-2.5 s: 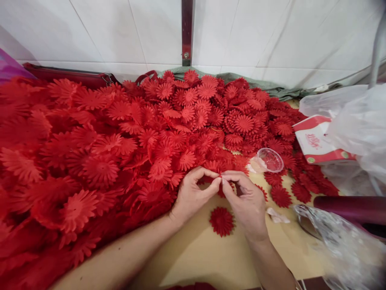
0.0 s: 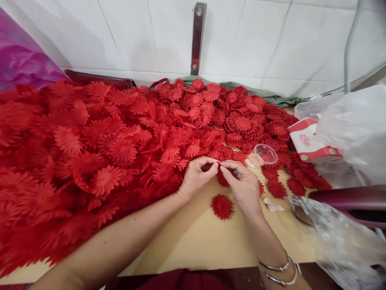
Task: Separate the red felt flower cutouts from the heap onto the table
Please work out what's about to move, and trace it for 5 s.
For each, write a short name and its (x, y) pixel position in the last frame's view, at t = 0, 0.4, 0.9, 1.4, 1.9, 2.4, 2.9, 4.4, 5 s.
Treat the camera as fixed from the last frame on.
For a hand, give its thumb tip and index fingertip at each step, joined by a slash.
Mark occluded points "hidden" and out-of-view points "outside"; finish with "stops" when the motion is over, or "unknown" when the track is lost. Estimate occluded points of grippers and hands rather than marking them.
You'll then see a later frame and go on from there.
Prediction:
stack of red felt flower cutouts: (220, 165) (219, 165) (222, 165) (218, 159) (217, 159) (222, 161) (220, 162) (201, 161) (198, 165)
red felt flower cutout: hidden hidden hidden hidden hidden hidden hidden (223, 147) (216, 156)
left hand: (218, 165)/(221, 166) (221, 165)/(222, 166) (223, 167)/(223, 165) (216, 160)/(213, 159) (224, 164)/(222, 165) (222, 163)/(219, 171) (223, 164)/(214, 170) (205, 159)/(198, 163) (207, 162)/(206, 162)
right hand: (222, 168)/(221, 165) (222, 168)/(221, 165) (223, 168)/(222, 165) (222, 166)/(226, 155) (222, 165)/(228, 161) (220, 167)/(226, 156) (218, 169)/(225, 155) (230, 143)/(225, 144) (215, 151)/(215, 153)

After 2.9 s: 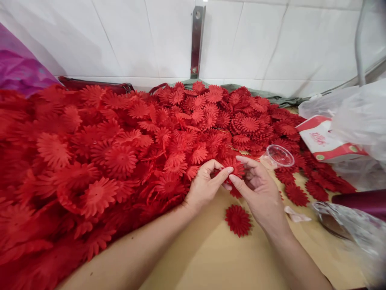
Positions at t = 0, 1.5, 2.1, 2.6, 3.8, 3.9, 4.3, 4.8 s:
stack of red felt flower cutouts: (233, 168) (210, 168) (207, 172) (212, 166) (204, 169) (205, 169) (208, 165) (204, 166)
red felt flower cutout: hidden (234, 150) (227, 161) hidden hidden hidden hidden hidden
left hand: (237, 169)/(226, 177) (216, 165)/(207, 169) (217, 168)/(215, 168) (214, 167)/(216, 164) (218, 175)/(209, 169) (220, 176)/(211, 164) (213, 164)/(209, 170) (207, 157)/(210, 165)
right hand: (231, 175)/(237, 159) (242, 145)/(235, 146) (225, 155)/(225, 157) (217, 163)/(212, 161) (230, 154)/(233, 153) (225, 157)/(231, 151) (211, 171)/(218, 152) (229, 159)/(227, 159)

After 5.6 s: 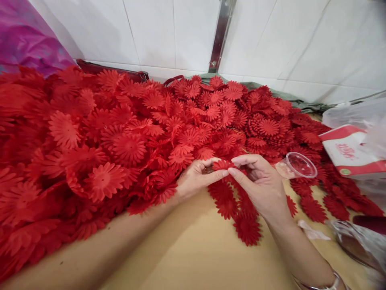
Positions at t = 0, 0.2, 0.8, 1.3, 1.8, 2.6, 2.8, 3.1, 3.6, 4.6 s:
red felt flower cutout: hidden hidden hidden (237, 157) (248, 150) hidden hidden hidden hidden hidden
left hand: (234, 173)/(230, 170) (234, 172)/(225, 177) (234, 168)/(222, 177) (231, 165)/(228, 177) (226, 165)/(216, 171) (232, 165)/(223, 175) (233, 165)/(222, 178) (235, 169)/(229, 173) (235, 170)/(227, 178) (230, 166)/(228, 163)
right hand: (231, 168)/(233, 163) (234, 167)/(237, 159) (225, 173)/(227, 155) (235, 162)/(240, 147) (244, 155)/(253, 142) (224, 174)/(231, 151) (224, 174)/(226, 154) (224, 174)/(227, 152) (239, 161)/(239, 161) (233, 165)/(231, 165)

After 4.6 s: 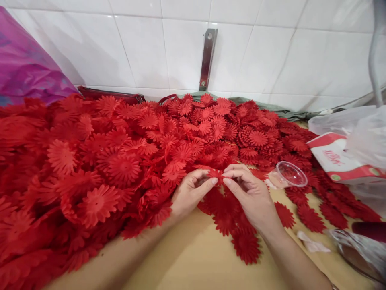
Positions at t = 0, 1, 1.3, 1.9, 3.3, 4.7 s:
stack of red felt flower cutouts: (217, 176) (212, 177) (215, 194) (217, 180) hidden hidden
stack of red felt flower cutouts: (247, 246) (247, 246) (247, 246) (247, 246) (247, 246) (251, 236)
left hand: (222, 180)/(221, 177) (223, 180)/(219, 188) (228, 191)/(210, 203) (218, 178)/(214, 167) (218, 179)/(216, 173) (213, 185)/(221, 174)
right hand: (225, 179)/(223, 179) (221, 184)/(218, 178) (235, 170)/(238, 168) (245, 169)/(237, 162) (243, 169)/(241, 182) (261, 246)/(260, 252)

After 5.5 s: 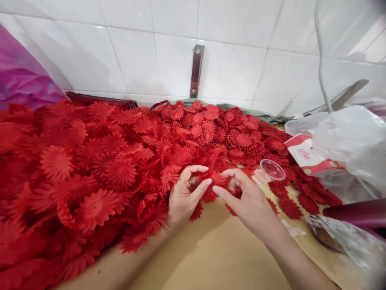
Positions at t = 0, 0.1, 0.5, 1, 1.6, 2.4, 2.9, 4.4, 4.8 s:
stack of red felt flower cutouts: hidden hidden hidden hidden (246, 204) (237, 203) (251, 231) (219, 182) (223, 185)
red felt flower cutout: (214, 181) (213, 177) (223, 169) hidden hidden hidden hidden hidden hidden
left hand: (209, 179)/(206, 170) (204, 175)/(204, 169) (195, 170)/(198, 162) (216, 190)/(214, 170) (216, 181)/(216, 177) (232, 207)/(233, 204) (241, 234)/(251, 231) (215, 176)/(216, 188) (224, 183)/(221, 180)
right hand: (216, 184)/(220, 183) (215, 174)/(219, 181) (227, 170)/(225, 178) (239, 176)/(231, 168) (248, 172)/(242, 171) (249, 201)/(241, 189) (208, 199)/(199, 197) (230, 182)/(222, 186) (232, 185)/(222, 181)

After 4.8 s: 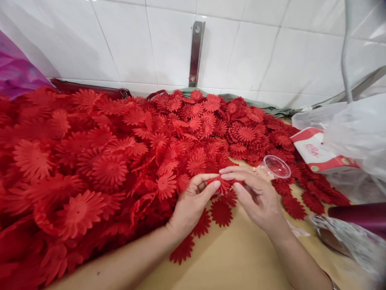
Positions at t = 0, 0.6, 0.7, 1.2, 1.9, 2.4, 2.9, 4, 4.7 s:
stack of red felt flower cutouts: (222, 184) (219, 181) (218, 182) (223, 180) (220, 182) (221, 181) (221, 181) (209, 174) (207, 170)
red felt flower cutout: hidden hidden hidden hidden hidden hidden hidden (234, 175) (239, 182)
left hand: (223, 182)/(220, 178) (226, 184)/(225, 183) (225, 184)/(224, 188) (219, 178)/(217, 182) (220, 184)/(219, 187) (222, 185)/(220, 185) (221, 185)/(220, 186) (204, 173)/(202, 176) (201, 171)/(200, 173)
right hand: (232, 185)/(221, 180) (227, 183)/(226, 180) (226, 183)/(224, 180) (230, 182)/(229, 179) (226, 186)/(223, 183) (227, 184)/(224, 185) (227, 183)/(224, 185) (240, 170)/(242, 173) (238, 173)/(234, 170)

